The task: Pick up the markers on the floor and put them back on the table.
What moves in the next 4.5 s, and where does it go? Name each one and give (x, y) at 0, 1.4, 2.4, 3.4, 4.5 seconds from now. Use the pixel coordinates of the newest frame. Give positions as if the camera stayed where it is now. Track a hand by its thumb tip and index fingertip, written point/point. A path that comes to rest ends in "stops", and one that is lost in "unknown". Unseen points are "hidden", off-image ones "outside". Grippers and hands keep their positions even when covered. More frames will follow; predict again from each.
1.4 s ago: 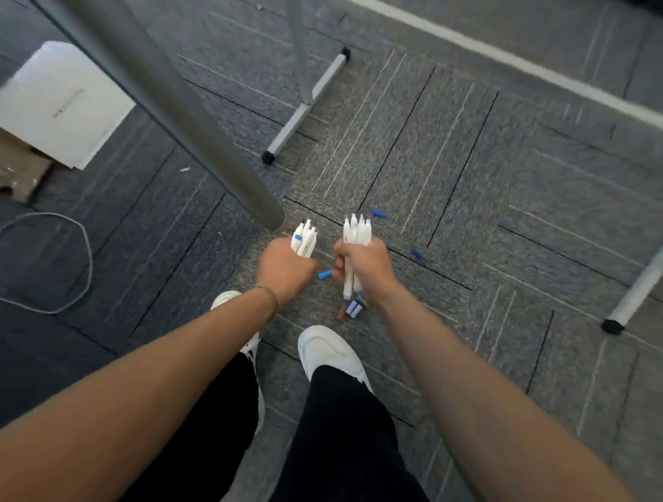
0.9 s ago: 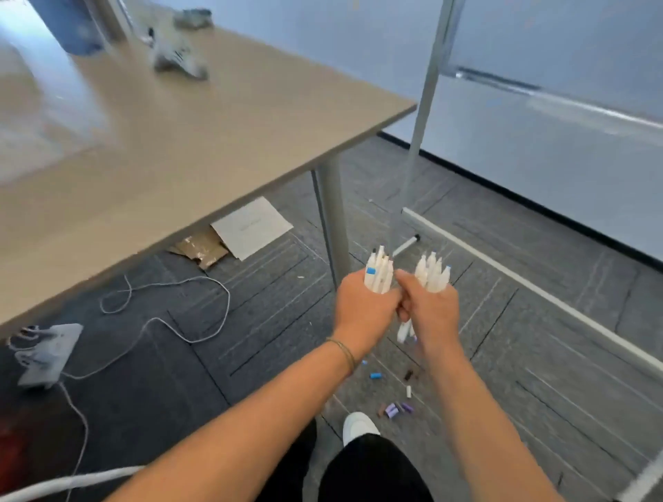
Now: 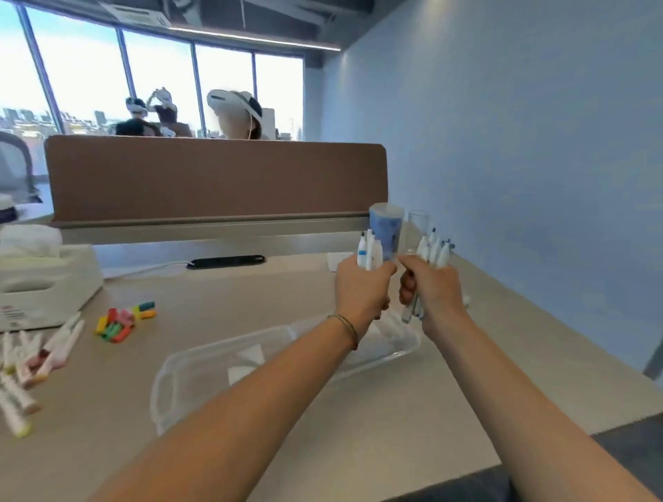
bunch of white markers: (369, 254) (335, 291) (339, 303) hidden hidden
bunch of white markers: (429, 264) (351, 289) (364, 298) hidden hidden
left hand: (389, 268)/(386, 273) (335, 265)/(339, 278) (468, 340)/(475, 322) outside outside
right hand: (398, 257)/(405, 267) (352, 270)/(349, 276) (503, 343)/(486, 324) outside outside

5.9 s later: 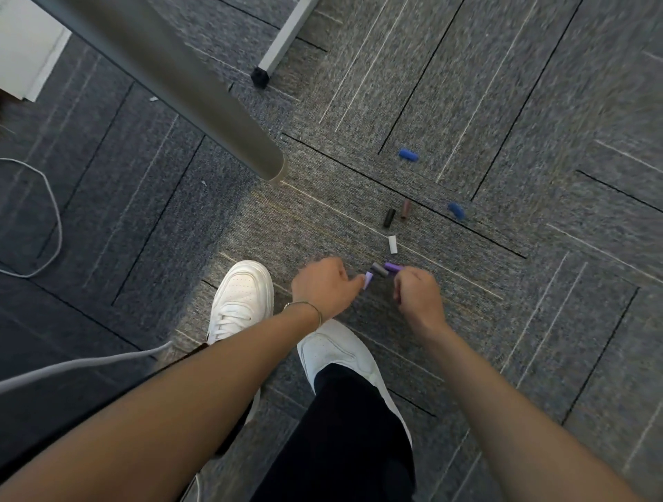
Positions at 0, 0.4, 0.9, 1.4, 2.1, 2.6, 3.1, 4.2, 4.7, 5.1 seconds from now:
light blue cap: hidden hidden (337, 284) (340, 275) (344, 264) hidden hidden hidden hidden hidden
royal blue cap: (408, 155) (408, 155) (408, 155) (408, 155) (408, 155) (408, 155) (408, 155) (425, 150) hidden hidden
pale grey cap: (393, 244) (393, 244) (393, 244) (393, 244) (416, 236) (435, 228) hidden hidden hidden (557, 186)
purple cap: (393, 267) (393, 267) (395, 268) (397, 270) (343, 243) (376, 214) hidden hidden (418, 185) hidden
lavender cap: (368, 279) (355, 276) (338, 271) (339, 266) (340, 259) hidden hidden hidden (425, 197) hidden
dark grey cap: (379, 269) (379, 269) (402, 264) (432, 258) hidden hidden hidden hidden hidden hidden
left hand: (363, 272)/(341, 285) (368, 264)/(355, 272) (346, 245)/(343, 268) (402, 270)/(394, 248) (347, 232)/(359, 245) (402, 212)/(375, 220) (375, 189)/(381, 197) (426, 152)/(419, 159) (452, 157)/(447, 175) (496, 43)/(496, 112)
right hand: (397, 278)/(395, 291) (395, 264)/(391, 271) (367, 256)/(376, 265) (439, 236)/(432, 250) (366, 233)/(388, 243) (428, 209)/(426, 231) (405, 194)/(421, 217) (461, 194)/(469, 201) (463, 196)/(453, 205) (539, 62)/(542, 123)

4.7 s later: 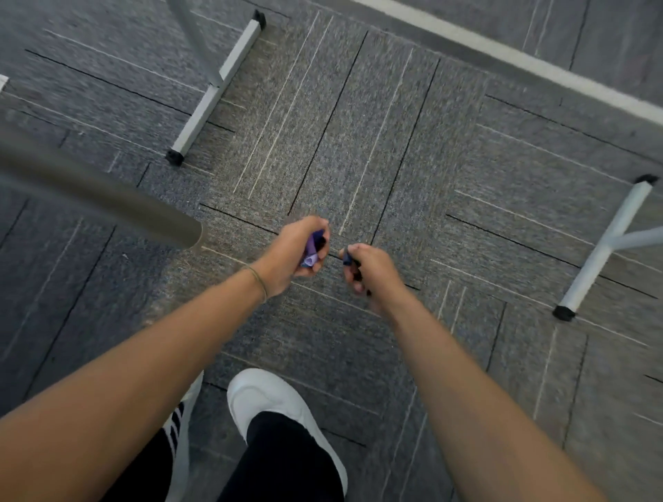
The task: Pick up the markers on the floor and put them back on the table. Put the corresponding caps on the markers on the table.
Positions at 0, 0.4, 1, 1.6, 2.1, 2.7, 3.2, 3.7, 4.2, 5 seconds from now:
left hand: (328, 225)/(326, 240) (285, 188)/(275, 242) unknown
right hand: (351, 249)/(342, 259) (315, 197)/(310, 243) unknown

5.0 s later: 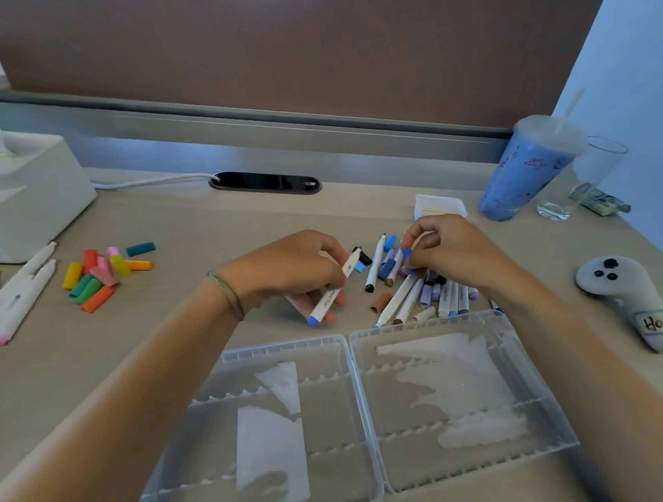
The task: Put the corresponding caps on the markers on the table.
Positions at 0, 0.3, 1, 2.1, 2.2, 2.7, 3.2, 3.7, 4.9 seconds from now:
white marker with blue end: (335, 288) (316, 292) (352, 292) (352, 306) (353, 302) (386, 293) (385, 284) (369, 278) (297, 328)
blue cap: hidden hidden (407, 261) hidden hidden (420, 233) (401, 244) (383, 236) (312, 277)
left hand: (334, 279)/(350, 270) (338, 267)/(335, 279) (365, 267)/(370, 268) (358, 284)/(367, 286) (359, 282)/(368, 282) (386, 270)/(394, 267) (384, 261)/(389, 258) (366, 254)/(370, 264) (329, 247)/(321, 248)
right hand: (412, 260)/(404, 254) (411, 254)/(406, 251) (397, 240)/(399, 241) (404, 313)/(420, 309) (404, 298)/(415, 296) (425, 220)/(410, 225) (408, 226)/(397, 230) (389, 241)/(370, 212) (362, 239)/(376, 249)

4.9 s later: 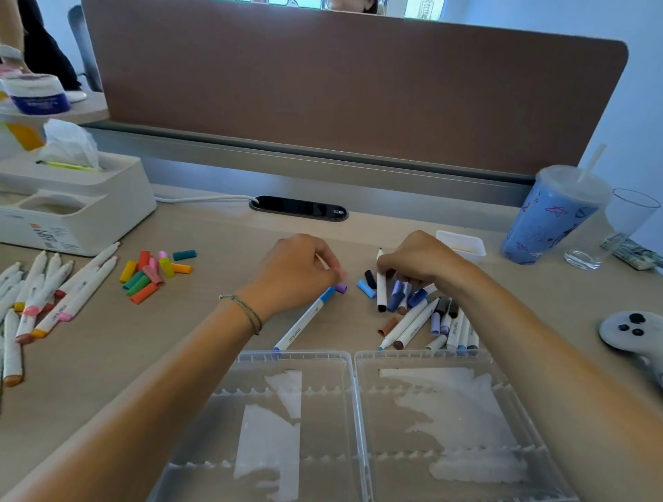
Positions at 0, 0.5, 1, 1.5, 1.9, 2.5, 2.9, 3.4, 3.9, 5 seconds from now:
white marker with black end: (381, 281) (337, 273) (335, 274) (366, 288) (366, 287) (371, 289) (371, 295) (368, 282) (332, 309) (312, 326)
black cap: (370, 278) (370, 278) (376, 274) (403, 247) (419, 246) (407, 246) (400, 252) (387, 249) (349, 279) (340, 299)
left hand: (346, 269)/(338, 269) (347, 270)/(345, 270) (348, 261)/(344, 274) (376, 280)/(381, 286) (377, 281)/(379, 287) (381, 281)/(384, 287) (380, 285)/(383, 290) (370, 273)/(370, 284) (339, 309)/(331, 305) (333, 290)/(328, 290)
right hand: (378, 266)/(391, 277) (375, 262)/(372, 270) (371, 259)/(372, 267) (417, 243)/(408, 243) (426, 238)/(404, 237) (416, 239)/(412, 242) (407, 236)/(409, 241) (398, 245)/(393, 244) (411, 256)/(394, 258) (402, 317)/(399, 316)

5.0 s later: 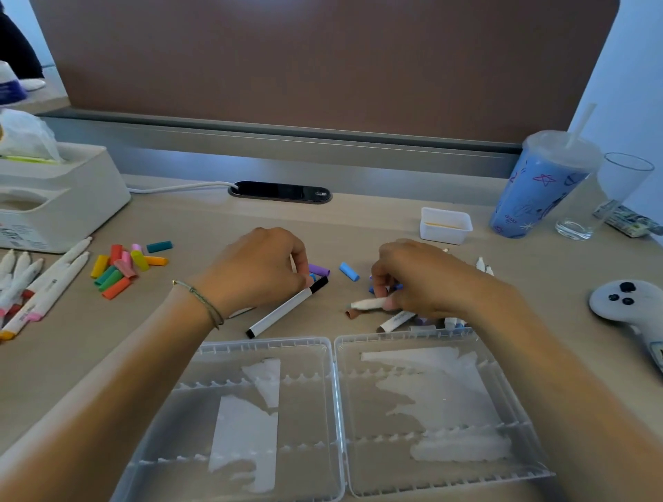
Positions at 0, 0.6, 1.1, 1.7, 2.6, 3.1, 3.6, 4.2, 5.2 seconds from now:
white marker with light blue end: (380, 302) (339, 254) (312, 250) (327, 274) (339, 278) (310, 303) (290, 314) stops
white marker with brown end: hidden (387, 274) (387, 274) (387, 274) (387, 274) (387, 274) (387, 274) (383, 248) (315, 282)
light blue cap: (349, 272) (346, 269) (344, 267) (375, 232) (356, 231) (341, 270) (324, 292) stops
light brown cap: (353, 313) (353, 313) (353, 313) (353, 313) (353, 313) (353, 313) (353, 313) (353, 313) (353, 275)
left hand: (312, 274)/(306, 275) (328, 230)/(336, 239) (308, 225)/(318, 238) (343, 254)/(351, 259) (348, 260)/(349, 264) (328, 289)/(322, 290) (315, 306)/(299, 292) (331, 250)/(332, 257) (339, 268)/(333, 275)
right hand: (385, 299)/(382, 298) (370, 242)/(367, 249) (344, 270)/(339, 263) (387, 229)/(383, 229) (351, 248)/(344, 210) (383, 229)/(366, 224) (401, 250)/(399, 263) (384, 237)/(391, 253) (355, 279)/(358, 278)

